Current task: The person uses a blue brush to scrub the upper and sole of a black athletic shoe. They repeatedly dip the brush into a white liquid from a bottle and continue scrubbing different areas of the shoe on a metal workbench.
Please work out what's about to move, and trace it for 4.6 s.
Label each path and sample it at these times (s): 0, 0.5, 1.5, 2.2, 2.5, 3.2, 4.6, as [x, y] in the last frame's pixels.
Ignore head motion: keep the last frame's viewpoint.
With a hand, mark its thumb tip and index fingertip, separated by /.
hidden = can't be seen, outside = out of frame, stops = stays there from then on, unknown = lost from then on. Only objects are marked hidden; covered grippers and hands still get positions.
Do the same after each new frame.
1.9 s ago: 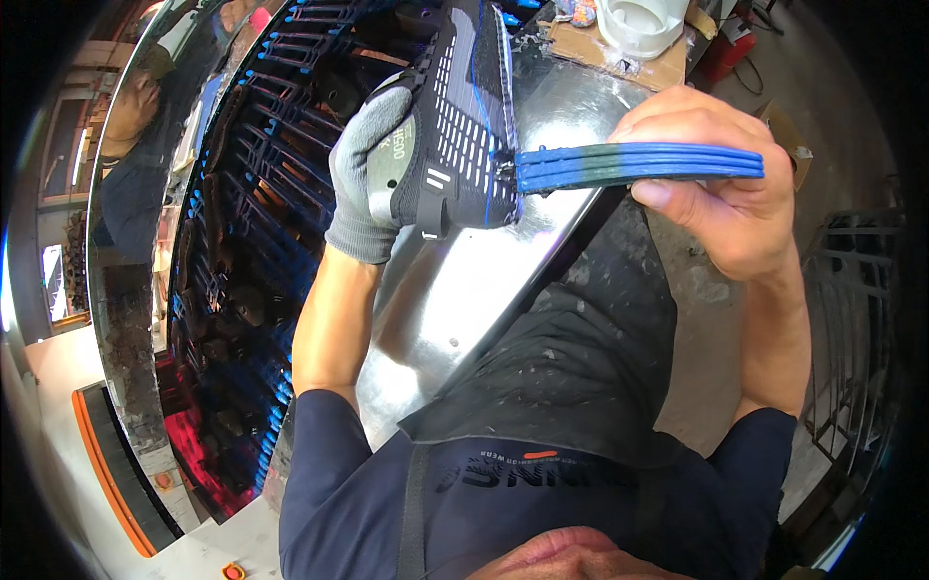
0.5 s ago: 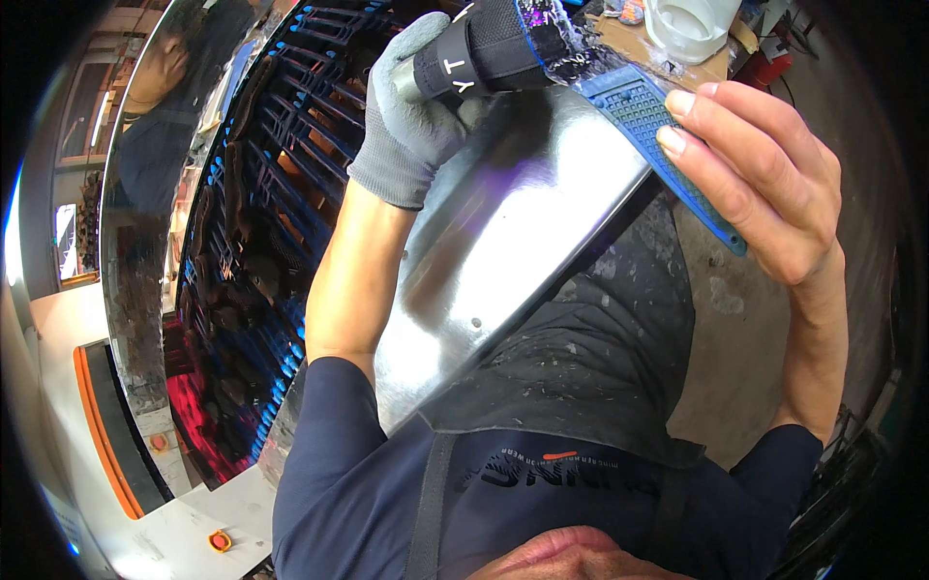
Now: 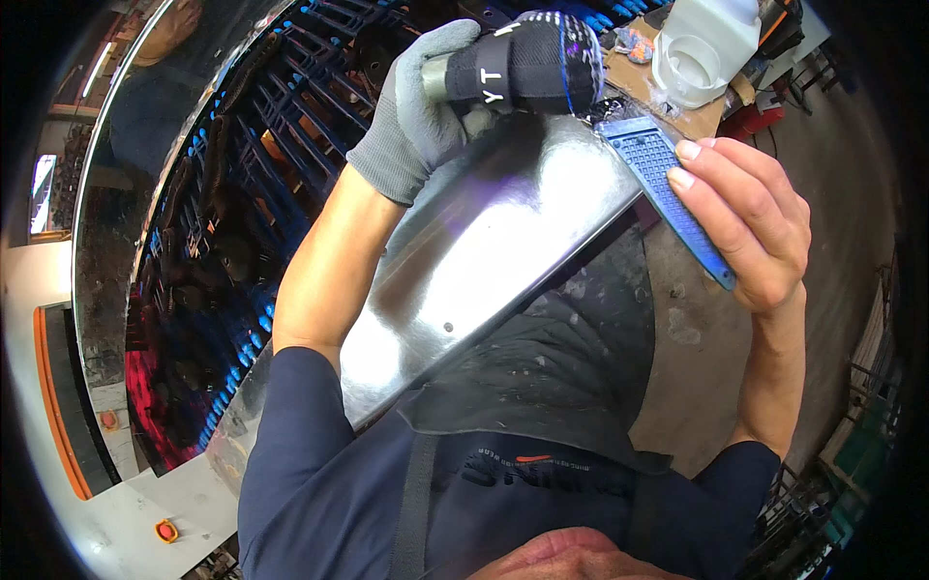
blue brush: [660, 188] [690, 199] [600, 201] [590, 160] [592, 166] [586, 167] [702, 155]
black athletic shoe: [520, 65] [535, 88] [498, 175] [243, 170] hidden hidden hidden
left hand: [497, 92]/[497, 48] [477, 67]/[495, 41] [475, 171]/[507, 161] [266, 164]/[271, 155] [263, 164]/[248, 147] [360, 88]/[360, 72] [460, 253]/[484, 153]
right hand: [678, 202]/[680, 168] [700, 210]/[704, 166] [604, 228]/[607, 203] [603, 166]/[595, 170] [605, 171]/[599, 173] [598, 175]/[590, 177] [715, 167]/[705, 162]

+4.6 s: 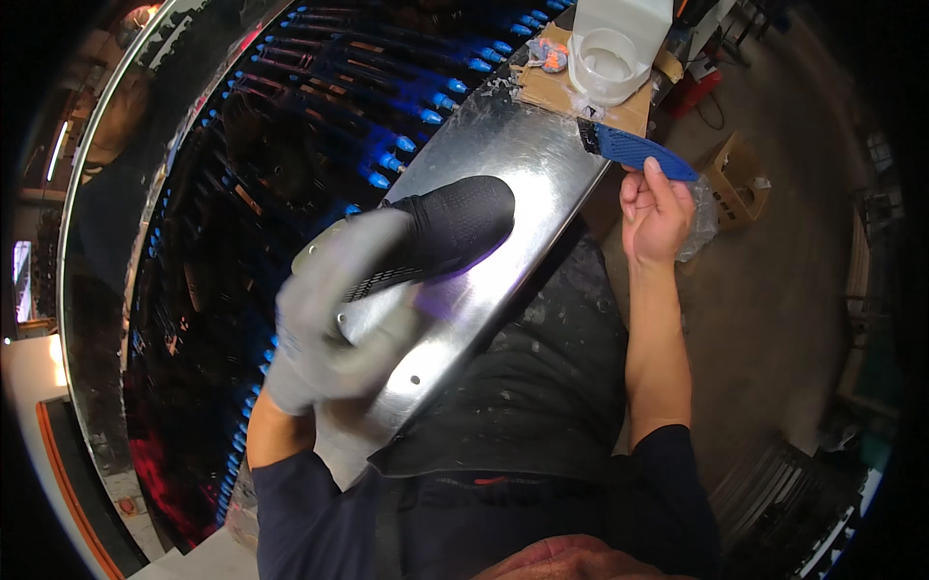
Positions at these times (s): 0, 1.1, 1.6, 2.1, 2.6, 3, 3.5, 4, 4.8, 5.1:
blue brush: [636, 151] [623, 60] [630, 70] [573, 166] [572, 165] [543, 207] [538, 230] [545, 226] [587, 233] [588, 266]
black athletic shoe: [421, 239] [443, 233] [443, 241] [447, 231] [440, 244] [441, 244] [451, 225] [458, 221] [474, 221] [489, 207]
left hand: [402, 316]/[402, 216] [467, 303]/[404, 211] [428, 296]/[408, 248] [414, 312]/[397, 254] [379, 289]/[380, 257] [386, 283]/[383, 250] [425, 298]/[408, 245] [435, 295]/[418, 236] [489, 265]/[458, 194] [498, 259]/[489, 172]
right hand: [652, 160]/[641, 157] [618, 62]/[635, 64] [650, 66]/[644, 71] [586, 176]/[574, 175] [577, 171]/[568, 168] [548, 216]/[545, 194] [544, 248]/[530, 240] [550, 242]/[546, 226] [598, 255]/[582, 243] [600, 273]/[594, 252]

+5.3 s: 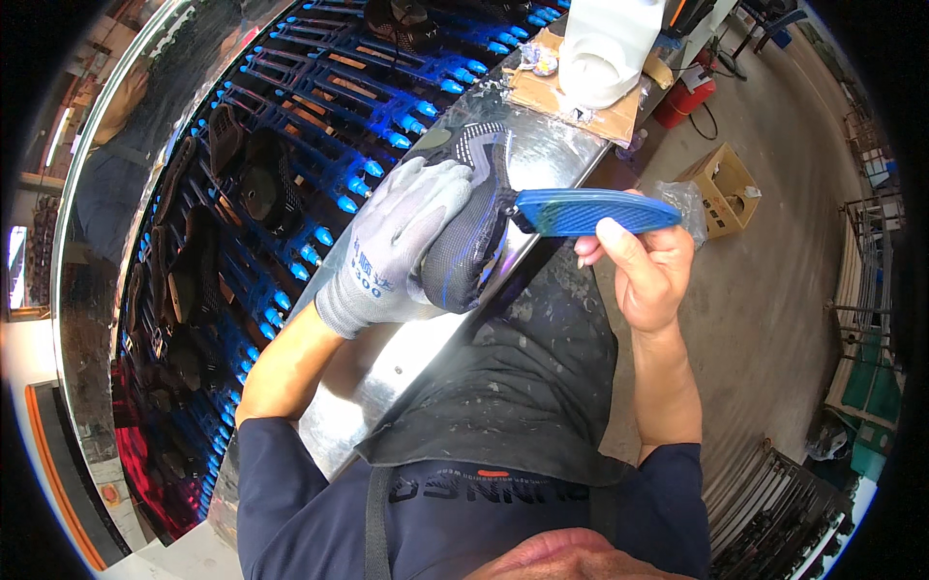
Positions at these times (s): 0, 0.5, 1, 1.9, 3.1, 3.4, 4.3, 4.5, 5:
blue brush: [592, 212] [594, 299] [633, 241] [646, 180] [621, 68] [618, 75] [594, 138] [590, 144] [584, 187]
black athletic shoe: [464, 215] [480, 212] [511, 191] [561, 91] [421, 212] [414, 223] [441, 238] stops
left hand: [469, 263]/[472, 180] [474, 269]/[498, 171] [493, 236]/[531, 128] [518, 159]/[576, 90] [389, 247]/[400, 194] [376, 234]/[408, 187] [388, 258]/[430, 206] [386, 258]/[429, 206] [383, 246]/[426, 196]
right hand: [608, 230]/[597, 222] [596, 311]/[604, 281] [633, 261]/[641, 226] [670, 190]/[666, 154] [620, 64]/[627, 72] [642, 74]/[638, 81] [605, 147]/[597, 140] [603, 157]/[592, 147] [579, 212]/[574, 187]

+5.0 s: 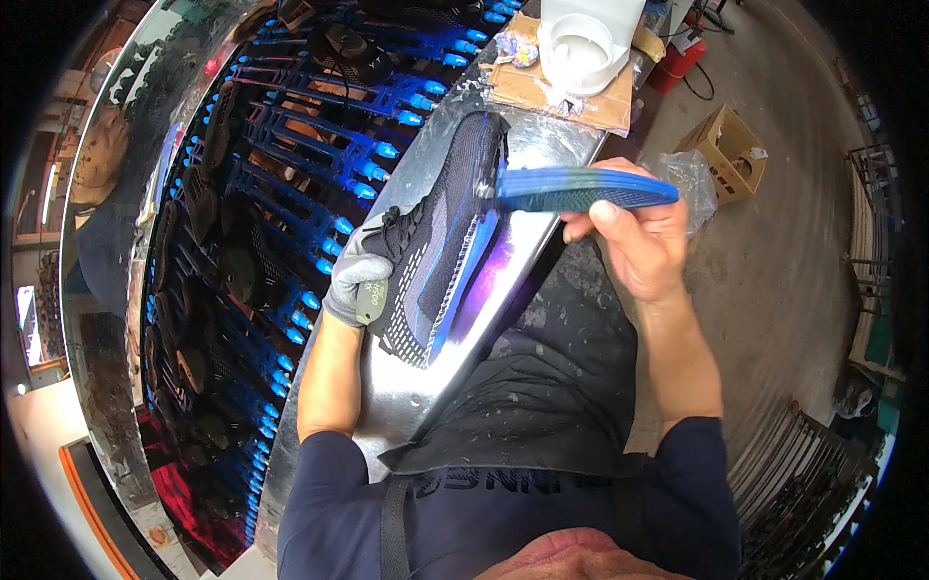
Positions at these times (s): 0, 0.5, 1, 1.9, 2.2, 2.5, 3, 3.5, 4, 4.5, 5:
blue brush: [581, 188] [578, 167] [543, 268] [514, 279] [510, 210] [537, 263] [549, 214] [546, 246] [567, 248] [540, 247] [528, 242]
black athletic shoe: [438, 246] [440, 244] [441, 242] [437, 239] [423, 216] [421, 215] [428, 213] [411, 198] [407, 167] [383, 162] [366, 166]
left hand: [387, 269]/[424, 209] [390, 266]/[431, 202] [394, 262]/[432, 205] [398, 238]/[431, 188] [384, 206]/[425, 185] [363, 206]/[414, 182] [374, 205]/[400, 171] [351, 193]/[375, 172] [368, 165]/[367, 125] [367, 168]/[363, 130] [370, 191]/[365, 155]
right hand: [578, 216]/[571, 189] [587, 183]/[581, 167] [545, 278]/[546, 252] [539, 289]/[519, 266] [525, 234]/[517, 206] [547, 269]/[541, 253] [557, 237]/[550, 211] [558, 271]/[544, 240] [598, 252]/[564, 216] [587, 241]/[554, 227] [576, 239]/[544, 232]

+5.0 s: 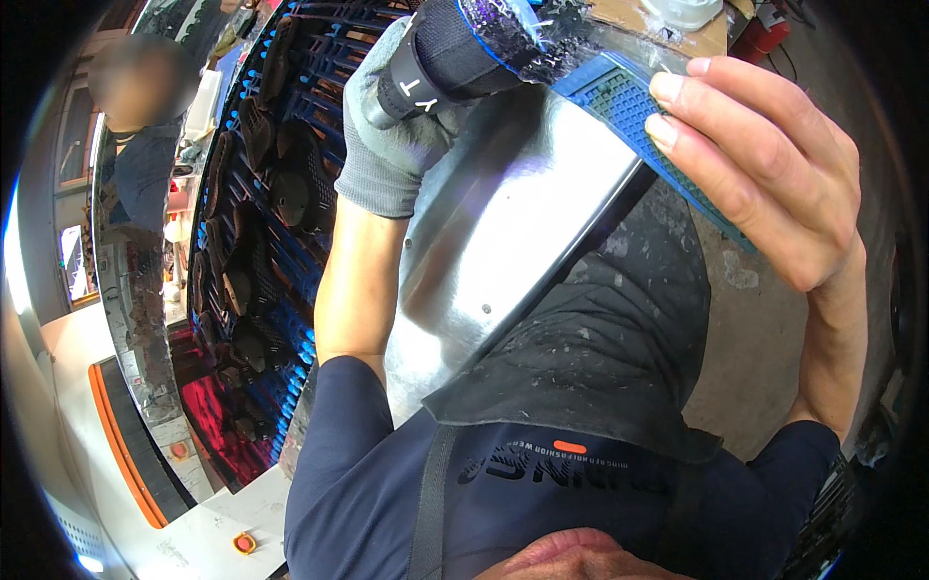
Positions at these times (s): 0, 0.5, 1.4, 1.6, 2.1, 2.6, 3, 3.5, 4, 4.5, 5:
blue brush: [646, 133] [648, 57] [605, 114] [627, 75] [622, 97] [625, 82] [631, 71] stops
black athletic shoe: [457, 51] [468, 87] [433, 146] [395, 144] [295, 104] hidden hidden hidden hidden hidden hidden
left hand: [460, 78]/[457, 40] [469, 124]/[432, 73] [371, 154]/[420, 122] [344, 138]/[391, 110] [318, 98]/[288, 93] [411, 114]/[378, 84] [586, 260]/[591, 217] [584, 266]/[593, 216] [577, 260]/[586, 212] [579, 260]/[587, 211] [581, 253]/[590, 207]
right hand: [692, 146]/[672, 115] [653, 111]/[652, 84] [634, 117]/[613, 128] [653, 73]/[637, 87] [647, 97]/[626, 100] [641, 81]/[626, 87] [655, 68]/[639, 82] [658, 77]/[645, 80] [656, 74]/[641, 75] [659, 75]/[651, 75] [660, 75]/[654, 73]

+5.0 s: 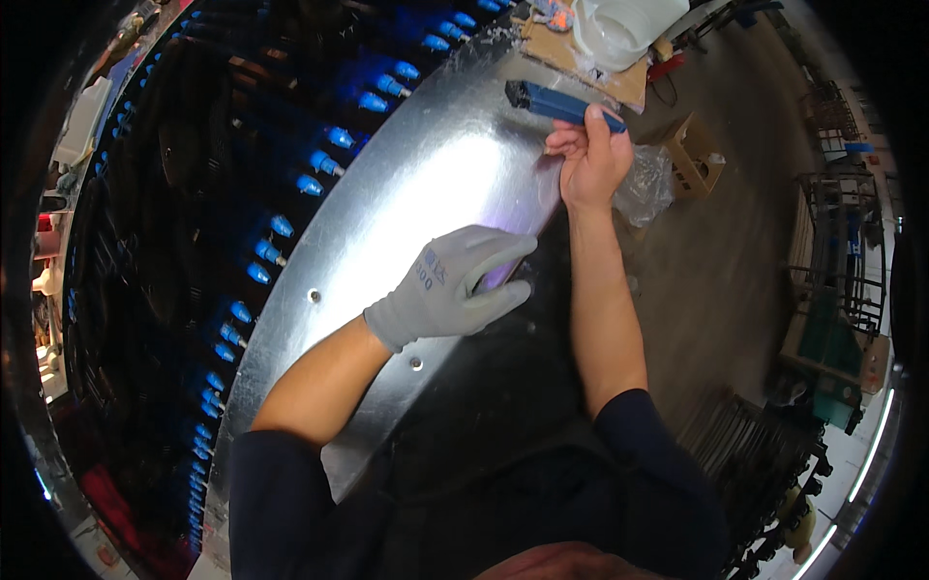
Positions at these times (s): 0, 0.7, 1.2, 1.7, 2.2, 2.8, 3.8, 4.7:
blue brush: [563, 107] [564, 102] [566, 104] [563, 105] [564, 107] [568, 108] [577, 99] [580, 90]
left hand: [522, 288]/[529, 240] [522, 287]/[534, 240] [523, 286]/[530, 239] [527, 282]/[531, 236] [527, 280]/[535, 233] [532, 275]/[539, 230] [537, 268]/[543, 224] [536, 266]/[543, 221]

